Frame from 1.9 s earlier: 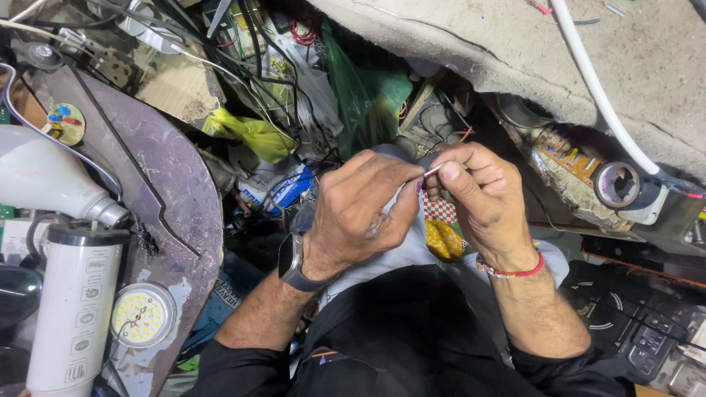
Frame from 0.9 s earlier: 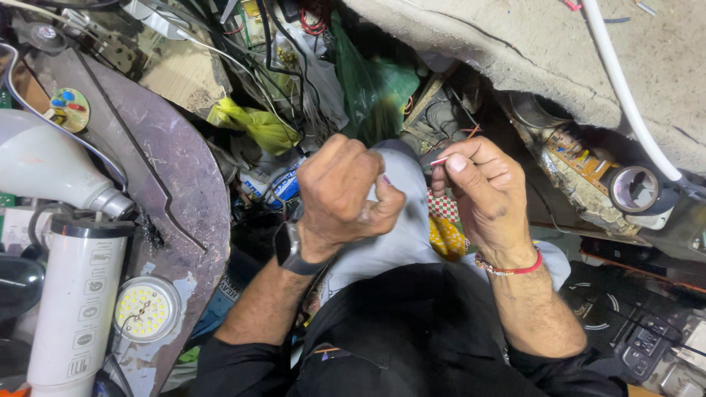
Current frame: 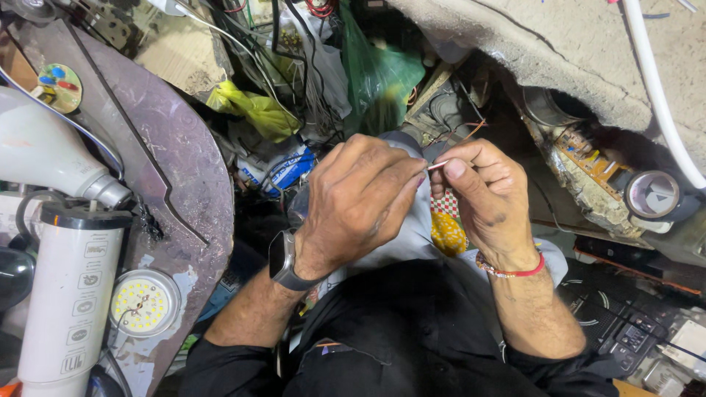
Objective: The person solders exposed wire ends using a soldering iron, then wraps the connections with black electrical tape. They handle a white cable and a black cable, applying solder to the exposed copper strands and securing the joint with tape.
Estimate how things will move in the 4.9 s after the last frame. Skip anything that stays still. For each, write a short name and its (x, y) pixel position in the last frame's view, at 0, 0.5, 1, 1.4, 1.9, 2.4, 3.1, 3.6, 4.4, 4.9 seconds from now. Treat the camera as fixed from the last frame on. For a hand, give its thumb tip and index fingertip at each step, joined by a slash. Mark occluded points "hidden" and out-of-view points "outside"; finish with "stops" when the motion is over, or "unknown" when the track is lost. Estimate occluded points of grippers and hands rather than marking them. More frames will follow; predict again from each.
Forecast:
short thin red wire piece: (436, 167) (429, 168) (418, 168) (450, 162) (429, 171) (418, 174) (416, 174) (426, 172) (418, 174) (420, 171)
left hand: (419, 180)/(420, 161) (416, 177)/(413, 165) (391, 172)/(385, 167) (281, 163)/(275, 169) (384, 194)/(382, 179) (398, 186)/(397, 175) (392, 181)/(383, 181) (415, 196)/(393, 175) (410, 177)/(415, 164) (413, 176)/(416, 168)
right hand: (453, 166)/(446, 163) (445, 169)/(440, 163) (432, 170)/(429, 165) (466, 161)/(451, 164) (443, 173)/(434, 167) (429, 176)/(427, 170) (422, 177)/(421, 171) (442, 171)/(430, 168) (417, 185)/(425, 170) (420, 184)/(432, 158)

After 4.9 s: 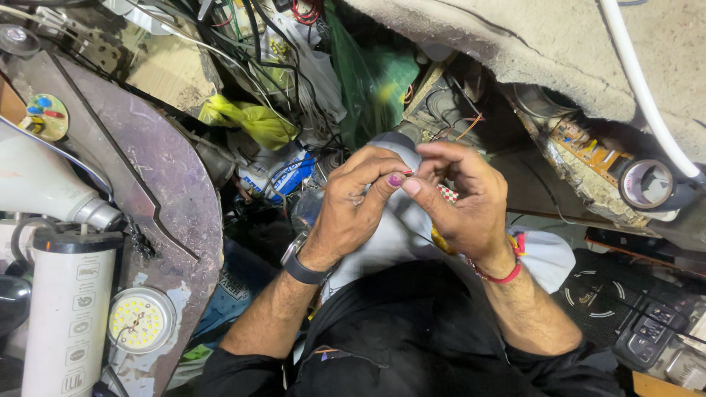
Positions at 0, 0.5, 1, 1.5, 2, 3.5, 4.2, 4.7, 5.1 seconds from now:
short thin red wire piece: (409, 172) (398, 166) (414, 180) (418, 177) (436, 177) (443, 181) (441, 184) (415, 175) (403, 168)
left hand: (402, 178)/(405, 170) (394, 173)/(397, 174) (413, 188)/(405, 190) (420, 201)/(411, 200) (422, 201)/(408, 171) (416, 190)/(435, 168) (426, 198)/(436, 175) (410, 179)/(411, 166) (398, 175)/(402, 160)
right hand: (410, 185)/(421, 159) (413, 199)/(428, 134) (422, 162)/(421, 168) (428, 164)/(425, 165) (454, 167)/(444, 168) (451, 179)/(507, 177) (449, 170)/(495, 181) (478, 152)/(522, 149) (412, 155)/(415, 133)

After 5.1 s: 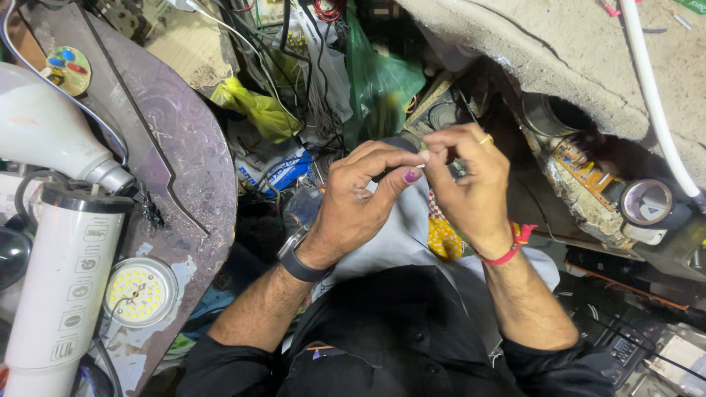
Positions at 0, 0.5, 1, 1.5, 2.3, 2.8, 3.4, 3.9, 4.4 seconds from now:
short thin red wire piece: (420, 167) (435, 174) (434, 177) (420, 170) (425, 167) (465, 199) (676, 247) (668, 220) (661, 213)
left hand: (415, 173)/(420, 159) (420, 178)/(428, 164) (425, 182)/(427, 172) (417, 176)/(421, 164) (418, 176)/(420, 163) (455, 195)/(454, 197) (640, 219)/(655, 204) (661, 201)/outside (690, 205)/outside
right hand: (425, 158)/(431, 136) (441, 175)/(495, 165) (440, 168)/(477, 175) (475, 146)/(491, 137) (428, 172)/(428, 154) (471, 202)/(485, 196) (688, 262)/(694, 259) (680, 233)/(680, 230) (677, 224)/(673, 225)

